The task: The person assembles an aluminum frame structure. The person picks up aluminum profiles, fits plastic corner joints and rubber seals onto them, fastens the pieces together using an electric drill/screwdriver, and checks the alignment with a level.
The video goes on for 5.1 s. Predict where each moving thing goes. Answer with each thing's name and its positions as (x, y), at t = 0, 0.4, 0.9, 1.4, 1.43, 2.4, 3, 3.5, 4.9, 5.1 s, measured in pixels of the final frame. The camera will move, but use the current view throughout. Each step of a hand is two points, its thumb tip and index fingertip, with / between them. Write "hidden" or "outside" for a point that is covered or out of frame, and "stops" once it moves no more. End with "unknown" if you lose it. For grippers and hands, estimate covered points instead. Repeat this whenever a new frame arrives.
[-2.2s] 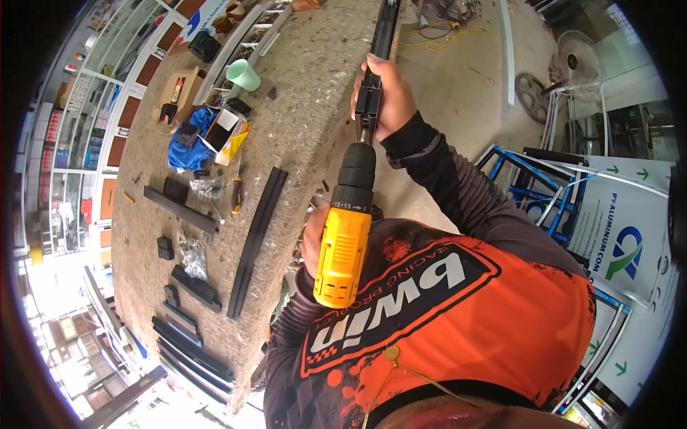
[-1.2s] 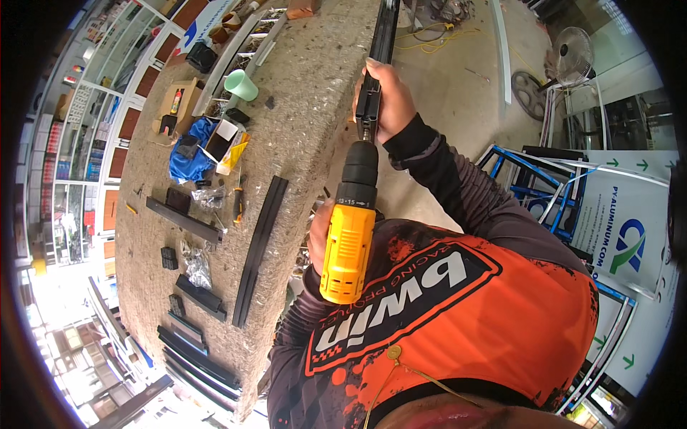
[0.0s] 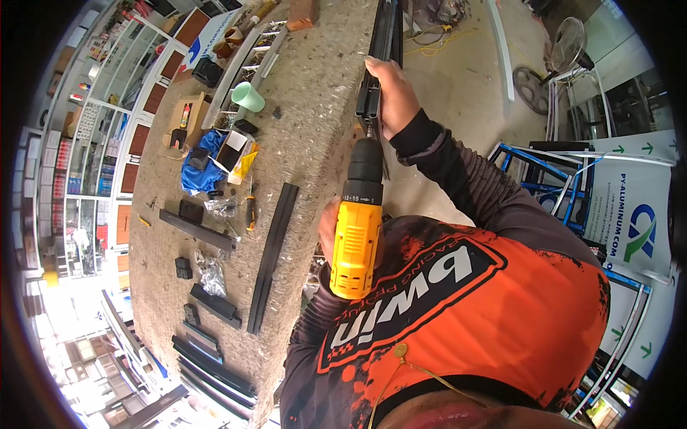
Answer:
yellow cordless drill: (359, 231) (348, 205) (281, 274) (246, 336) (243, 335) (239, 342) stops
black U-shaped aluminum frame: (379, 56) (390, 50) (395, 61) (320, 94) (317, 97) (265, 166) (267, 175) (249, 208) (242, 224) (239, 225)
left hand: (372, 226)/(341, 201) (370, 206)/(339, 179) (301, 268)/(259, 266) (256, 333)/(233, 341) (256, 335)/(231, 342) (228, 183)/(200, 191) (236, 216)/(224, 216) (242, 264)/(225, 266) (203, 274)/(201, 273) (193, 271)/(189, 272)
right hand: (370, 65)/(365, 71) (384, 47)/(376, 56) (386, 63)/(381, 65) (345, 137)/(350, 109) (342, 138)/(344, 109) (301, 139)/(287, 134) (260, 115)/(254, 98) (248, 160)/(234, 149) (197, 110)/(200, 101) (196, 113)/(199, 101)

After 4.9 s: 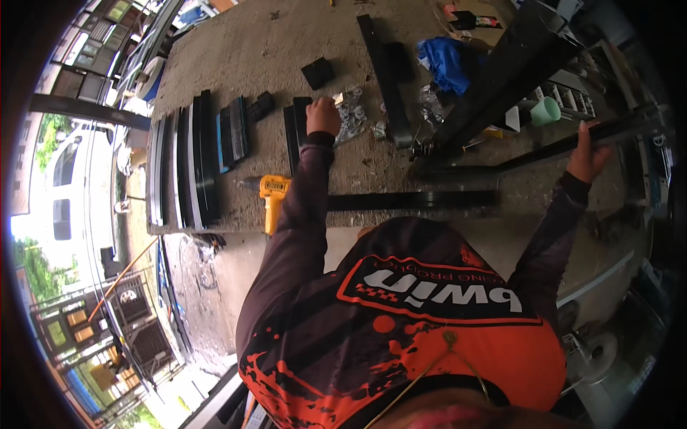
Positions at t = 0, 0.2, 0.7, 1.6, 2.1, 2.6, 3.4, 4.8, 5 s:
black U-shaped aluminum frame: (459, 172) (460, 170) (472, 169) (494, 190) (496, 193) (497, 191) (470, 172) (456, 162) (453, 169)
black plastic corner joint: (318, 73) (317, 71) (326, 66) hidden hidden (644, 88) hidden hidden hidden
black plastic corner joint: hidden hidden hidden (330, 71) (330, 71) (330, 71) (330, 71) (315, 67) (312, 69)
left hand: (333, 107)/(332, 103) (322, 87)/(317, 82) (325, 80)/(320, 70) unknown
right hand: (584, 124)/(590, 127) (581, 123)/(591, 127) (574, 128)/(587, 130) (567, 116)/(585, 112) (562, 115)/(581, 110) (563, 116)/(582, 111) (631, 96)/(643, 93) (635, 123)/(653, 121) (633, 120)/(650, 117)

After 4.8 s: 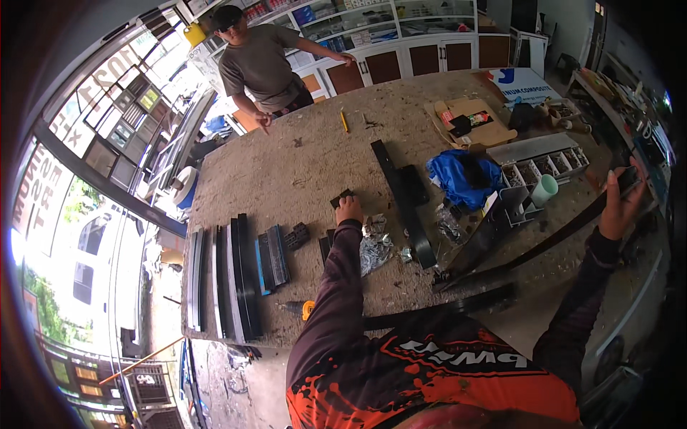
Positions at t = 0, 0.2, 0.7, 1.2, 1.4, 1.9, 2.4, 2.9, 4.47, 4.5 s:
black U-shaped aluminum frame: (472, 276) (471, 282) (480, 289) (477, 298) (486, 300) (502, 306) (509, 307) (519, 305) (563, 296) (564, 295)
black plastic corner joint: (342, 199) (341, 204) (499, 156) hidden hidden hidden (572, 211) (580, 232) (572, 232) (574, 233)
left hand: (357, 206)/(355, 201) (364, 200)/(359, 190) (500, 155)/(492, 114) (541, 185)/(534, 157) (559, 189)/(549, 152) (541, 162)/(535, 136) (527, 153)/(522, 134) (521, 165)/(525, 151) (505, 194)/(488, 175) (505, 194)/(493, 177)
right hand: (613, 173)/(628, 156) (611, 171)/(625, 154) (597, 155)/(616, 142) (598, 152)/(610, 134) (598, 155)/(610, 140) (597, 166)/(613, 147) (600, 169)/(615, 148) (601, 176)/(619, 153) (596, 190)/(610, 163) (596, 190)/(610, 163)

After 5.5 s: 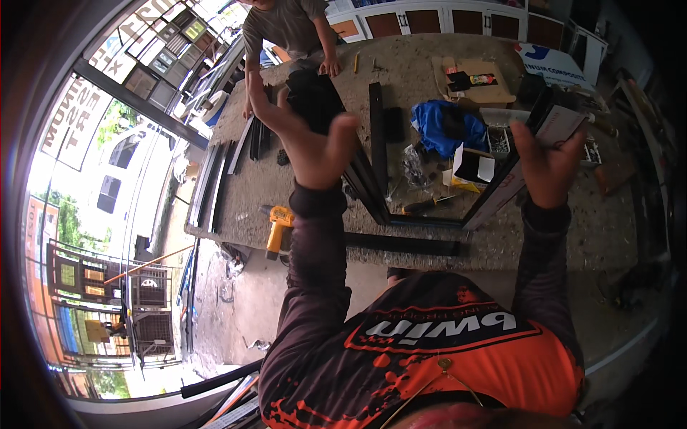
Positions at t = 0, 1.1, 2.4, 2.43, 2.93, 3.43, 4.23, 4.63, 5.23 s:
black U-shaped aluminum frame: (425, 222) (409, 225) (406, 226) (408, 226) (353, 218) (243, 207) (305, 101) (274, 56) (220, 43)
black plastic corner joint: (307, 91) (313, 103) (335, 90) (339, 86) hidden hidden hidden hidden hidden
left hand: (345, 103)/(280, 69) (292, 89)/(297, 86) (380, 184)/(346, 157) (380, 185)/(345, 157) (339, 132)/(293, 102) (299, 91)/(302, 62) (406, 212)/(405, 209) (405, 210)/(420, 200) (304, 158)/(290, 151)
right hand: (516, 125)/(553, 102) (515, 129)/(555, 102) (505, 174)/(541, 146) (499, 179)/(531, 150) (425, 154)/(433, 67) outside/(480, 25) (437, 226)/(437, 221) (423, 233)/(433, 223) (411, 244)/(422, 226)

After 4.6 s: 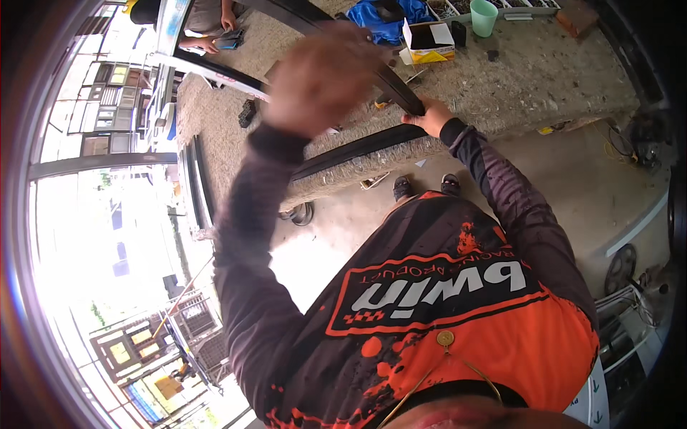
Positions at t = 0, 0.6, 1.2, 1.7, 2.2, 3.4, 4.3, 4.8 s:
black U-shaped aluminum frame: (172, 38) (119, 58) (153, 121) (174, 81) (250, 90) (241, 154) (209, 154) (199, 161)
short black profile with blue film: (256, 136) (256, 136) (256, 136) (256, 136) (256, 136) (256, 136) (249, 113) (270, 124)
left hand: (356, 86)/(363, 64) (247, 107)/(232, 110) (218, 115)/(203, 122) (232, 91)/(223, 92) (351, 71)/(358, 73) (283, 168)/(287, 165) (259, 137)/(259, 134) (283, 137)/(272, 138)
right hand: (401, 119)/(407, 106) (393, 133)/(396, 112) (370, 140)/(375, 125) (436, 123)/(444, 110) unknown

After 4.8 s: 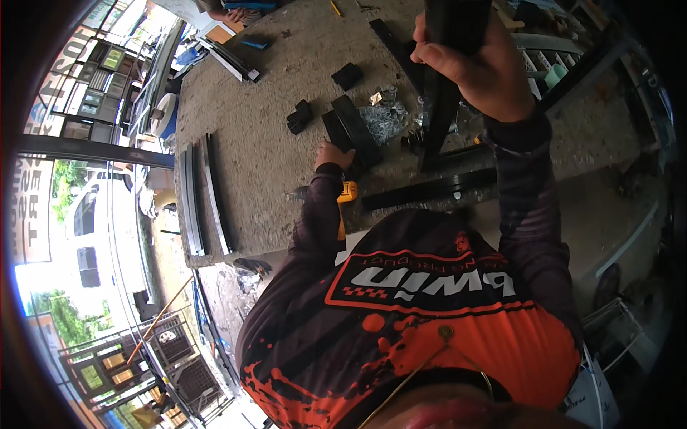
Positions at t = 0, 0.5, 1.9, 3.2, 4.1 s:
black U-shaped aluminum frame: (451, 159) (534, 140) (523, 168) (498, 151) (498, 154)
black plastic corner joint: hidden hidden (398, 15) (413, 10) hidden
short black profile with blue film: (339, 132) (291, 95) outside (558, 18) (569, 45)
left hand: (347, 150)/(329, 148) (278, 115)/(286, 103) unknown
right hand: (430, 54)/(431, 10) (398, 71)/(407, 21) (397, 87)/(405, 30) (406, 96)/(414, 23) (426, 100)/(418, 35)

